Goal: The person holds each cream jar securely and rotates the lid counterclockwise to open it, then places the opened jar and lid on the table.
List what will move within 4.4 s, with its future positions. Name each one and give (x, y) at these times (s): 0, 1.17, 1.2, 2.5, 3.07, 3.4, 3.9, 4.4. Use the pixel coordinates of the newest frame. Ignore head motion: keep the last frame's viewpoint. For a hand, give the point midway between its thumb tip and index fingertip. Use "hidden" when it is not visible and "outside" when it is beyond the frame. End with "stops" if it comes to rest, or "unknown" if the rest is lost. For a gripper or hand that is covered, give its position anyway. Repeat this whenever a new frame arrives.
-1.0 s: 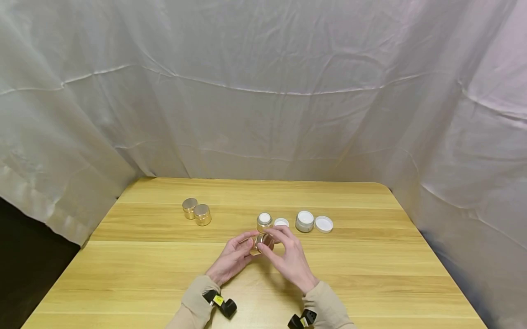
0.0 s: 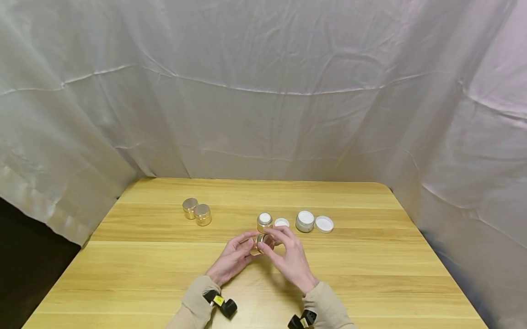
small gold cream jar: (257, 245) (257, 245) (257, 245) (258, 245) (258, 243) (259, 242) (253, 238) (245, 231)
left hand: (258, 238) (258, 238) (258, 238) (258, 238) (256, 237) (255, 237) (250, 233) (243, 228)

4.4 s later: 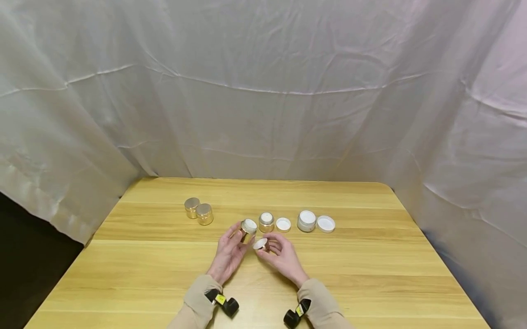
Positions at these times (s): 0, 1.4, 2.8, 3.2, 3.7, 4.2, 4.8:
small gold cream jar: (247, 230) (228, 223) stops
gold lid with white lining: (261, 245) (244, 227) stops
left hand: (245, 227) (231, 220) (230, 222) (231, 224) (232, 221) (231, 222) (218, 225)
right hand: (262, 244) (246, 225) (253, 244) (257, 251) stops

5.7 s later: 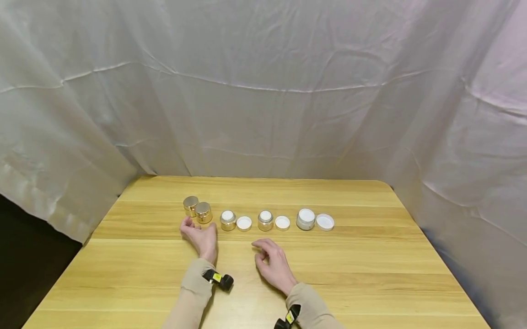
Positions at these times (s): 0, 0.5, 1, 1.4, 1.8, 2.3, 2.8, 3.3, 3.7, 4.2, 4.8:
gold cream jar with gold lid: (203, 212) (203, 212) (203, 212) (203, 212) (202, 216) (202, 223) (205, 222) (210, 213) (220, 212) (230, 213) (245, 216)
left hand: (204, 221) (203, 217) (199, 213) (199, 212) (199, 216) (201, 221) (204, 219) (213, 213) (225, 212) (233, 210) (243, 216)
right hand: (257, 250) (256, 250) (256, 250) (257, 250) (257, 250) (260, 249) (264, 246) (268, 243) (273, 239) (276, 234) (276, 231)

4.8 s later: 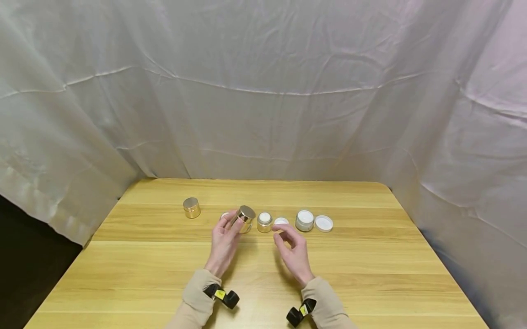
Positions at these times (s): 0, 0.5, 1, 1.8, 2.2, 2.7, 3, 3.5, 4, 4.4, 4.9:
gold cream jar with gold lid: (244, 218) (254, 225) (260, 232) (266, 237) (268, 239) stops
left hand: (242, 217) (251, 218) (258, 223) (266, 229) stops

